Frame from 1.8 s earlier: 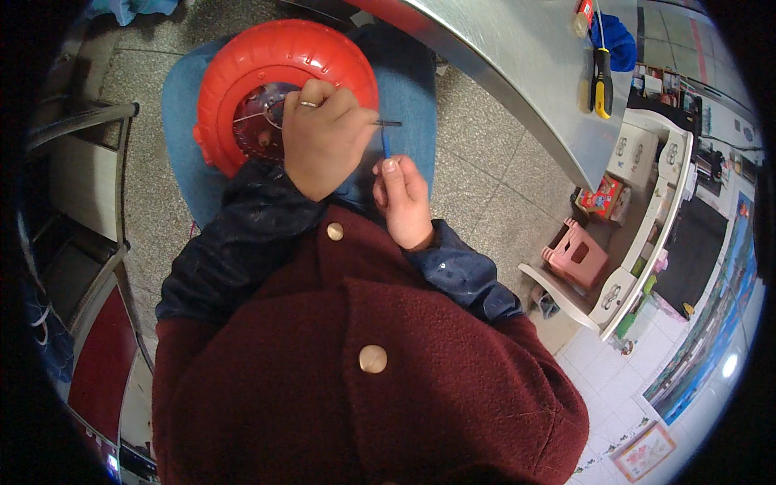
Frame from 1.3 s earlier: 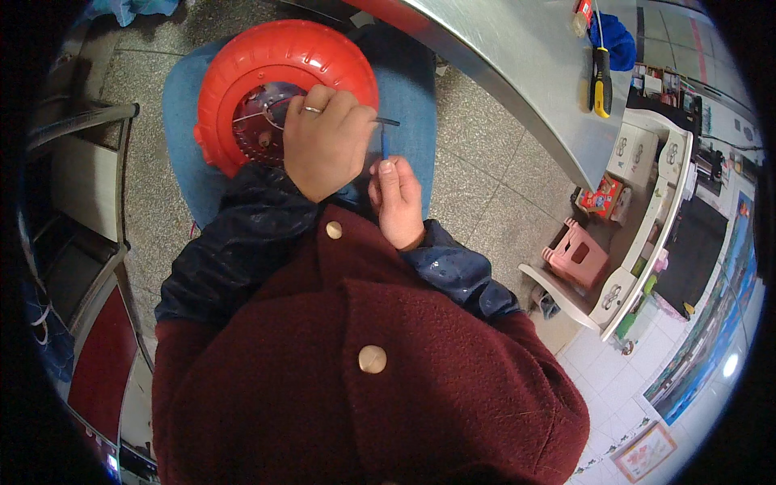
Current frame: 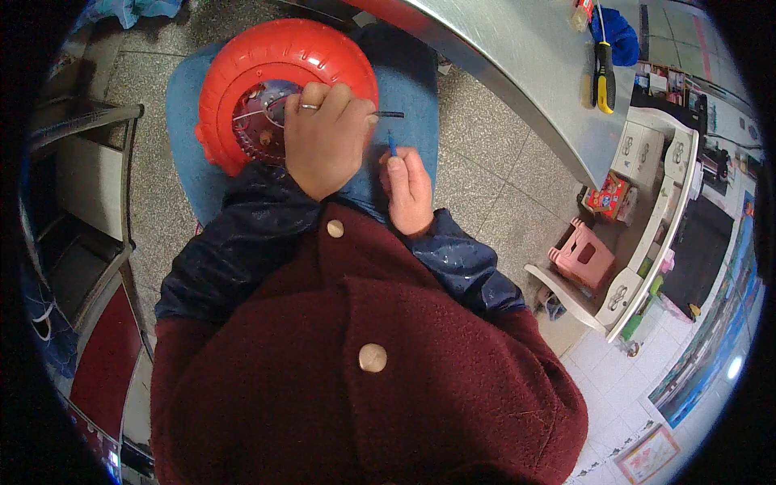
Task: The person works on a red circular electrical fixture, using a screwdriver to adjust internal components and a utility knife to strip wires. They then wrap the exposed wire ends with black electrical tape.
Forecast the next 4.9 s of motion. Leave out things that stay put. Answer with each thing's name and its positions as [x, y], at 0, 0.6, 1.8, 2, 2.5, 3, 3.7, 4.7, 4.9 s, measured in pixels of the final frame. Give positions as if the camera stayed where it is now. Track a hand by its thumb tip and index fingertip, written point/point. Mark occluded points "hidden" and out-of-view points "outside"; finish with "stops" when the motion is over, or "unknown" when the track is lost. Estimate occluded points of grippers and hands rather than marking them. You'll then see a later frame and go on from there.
blue utility knife: [393, 145] [389, 131] [393, 131] [402, 125] [432, 144] [442, 136] [495, 142] [417, 125] [406, 138]
left hand: [368, 120]/[367, 113] [368, 119]/[365, 112] [377, 126]/[356, 116] [377, 133]/[357, 121] [364, 125]/[365, 112] [359, 124]/[365, 116] [366, 127]/[368, 116] stops
right hand: [391, 157]/[380, 161] [384, 140]/[389, 136] [386, 136]/[396, 131] [398, 134]/[405, 129] [402, 141]/[412, 140] [410, 131]/[395, 148] [457, 113]/[457, 108] [381, 121]/[387, 112] [392, 143]/[399, 125]

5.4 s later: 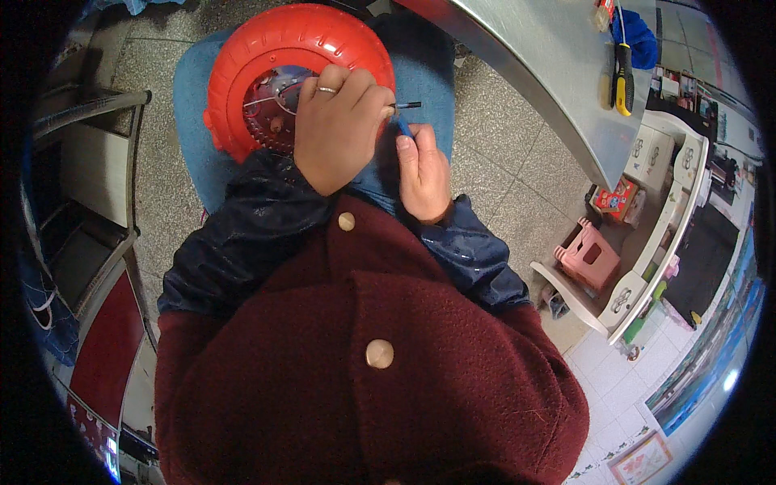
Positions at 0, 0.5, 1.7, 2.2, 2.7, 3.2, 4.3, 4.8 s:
blue utility knife: [405, 129] [404, 122] [443, 109] [427, 111] [416, 109] [443, 109] [554, 113] [449, 91]
right hand: [398, 139]/[402, 133] [395, 129]/[398, 128] [396, 110]/[395, 110] [396, 113]/[397, 101] [395, 111]/[403, 92] [402, 114]/[401, 123] [509, 88]/[510, 67] [399, 109]/[386, 102]

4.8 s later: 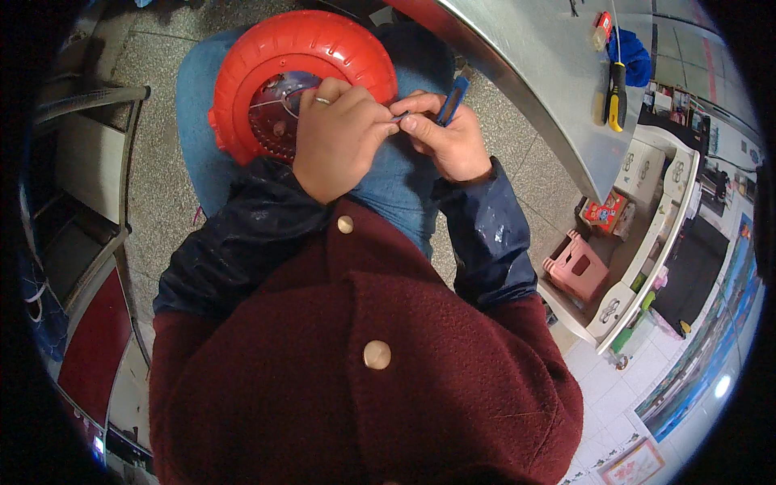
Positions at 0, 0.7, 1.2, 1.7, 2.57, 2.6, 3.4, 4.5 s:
blue utility knife: [451, 104] [455, 108] [451, 123] [445, 110] [439, 105] [438, 105] [392, 138] [390, 141]
black electrical cable with inner wires: [398, 119] [395, 121] [402, 128] [393, 131] [392, 126] [392, 127] [378, 128] [377, 138]
left hand: [388, 128]/[387, 123] [390, 127]/[387, 120] [391, 130]/[391, 125] [380, 123]/[379, 124] [384, 143]/[379, 137] [383, 144]/[377, 138] [372, 144]/[368, 130] [364, 126]/[378, 126]
right hand: [402, 119]/[390, 112] [403, 117]/[400, 113] [401, 133]/[402, 132] [398, 132]/[397, 132] [406, 111]/[398, 118] [405, 111]/[398, 119] [378, 146]/[385, 145] [379, 155]/[396, 143]

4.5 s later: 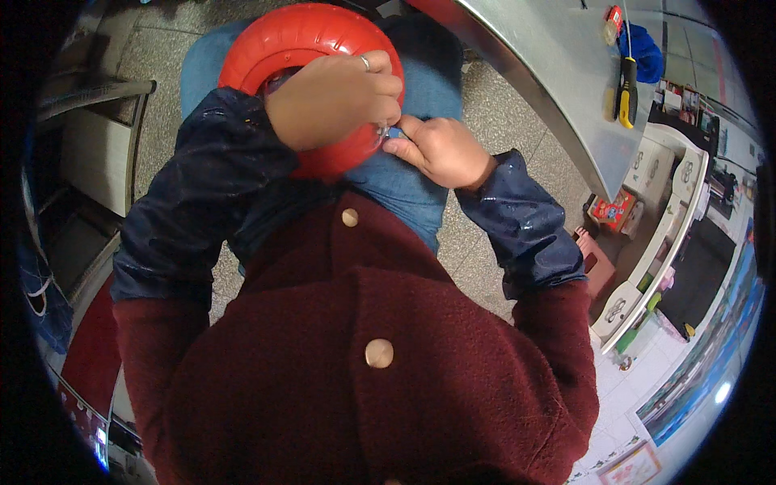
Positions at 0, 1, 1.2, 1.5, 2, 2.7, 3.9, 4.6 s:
blue utility knife: [395, 133] [483, 124] [541, 141] [584, 135] [526, 104] [444, 102] [445, 110] [413, 148]
black electrical cable with inner wires: [382, 130] [378, 100] [378, 100] [378, 100] [393, 115] [397, 111] [395, 114] [402, 109]
left hand: [368, 118]/[382, 118] outside outside [368, 56]/[369, 39] [390, 124]/[388, 108] [383, 116]/[388, 111] [389, 121]/[388, 106] [382, 109]/[392, 97]
right hand: [384, 147]/[402, 135] [487, 134]/[466, 114] [545, 152]/[522, 116] [563, 164]/[567, 95] [522, 132]/[495, 127] [400, 111]/[396, 110] [403, 115]/[400, 115] [414, 160]/[405, 156]

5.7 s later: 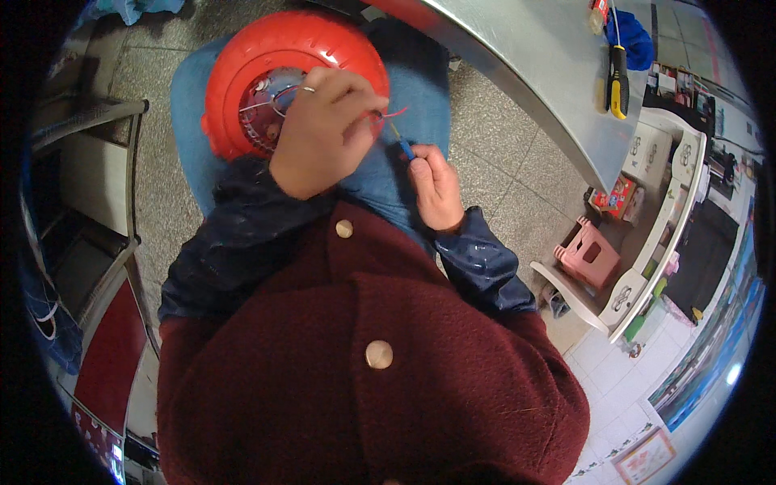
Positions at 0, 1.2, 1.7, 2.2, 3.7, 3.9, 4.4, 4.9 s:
blue utility knife: [407, 150] [381, 162] [379, 165] [374, 162] [380, 163] [380, 163] [390, 171] [405, 131]
black electrical cable with inner wires: [386, 115] [361, 121] [359, 123] [360, 122] [359, 124] [360, 123] [360, 123] [368, 123]
left hand: [374, 120]/[381, 104] [347, 142]/[344, 140] [346, 146]/[342, 147] [349, 144]/[338, 149] [342, 151]/[343, 153] [339, 152]/[343, 152] [339, 151]/[341, 154] [362, 151]/[368, 152]
right hand: [412, 159]/[405, 156] [379, 176]/[381, 156] [378, 179]/[380, 159] [370, 174]/[373, 155] [376, 176]/[377, 159] [376, 175]/[377, 158] [384, 176]/[383, 163] [374, 131]/[369, 140]

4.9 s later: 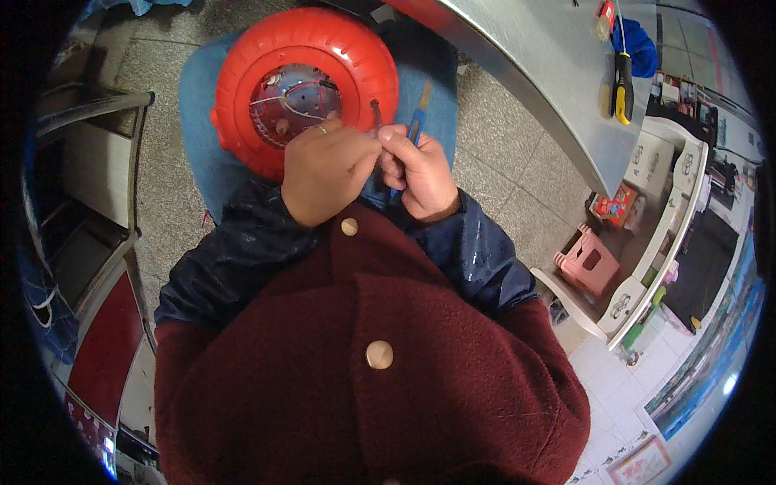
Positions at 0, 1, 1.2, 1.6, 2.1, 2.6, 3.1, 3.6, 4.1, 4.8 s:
blue utility knife: [413, 130] [433, 138] [419, 129] [428, 134] [433, 143] [399, 156] [398, 164] [398, 167] [398, 166] [391, 162]
black electrical cable with inner wires: [377, 120] [391, 134] [387, 134] [390, 132] [396, 136] [375, 121] stops
left hand: [371, 148]/[376, 149] [366, 126]/[384, 119] [367, 128]/[386, 118] [369, 129]/[386, 119] [382, 146]/[393, 123] [358, 141]/[361, 139] [359, 142]/[357, 143] [359, 145]/[358, 144] [359, 147]/[356, 148] [361, 148]/[361, 145]
right hand: [383, 128]/[377, 137] [399, 143]/[396, 154] [394, 139]/[392, 152] [396, 138]/[393, 149] [426, 145]/[419, 142] [394, 166]/[395, 150] [392, 171]/[395, 155] [391, 175]/[394, 159] [391, 173]/[393, 157] [386, 169]/[386, 153]

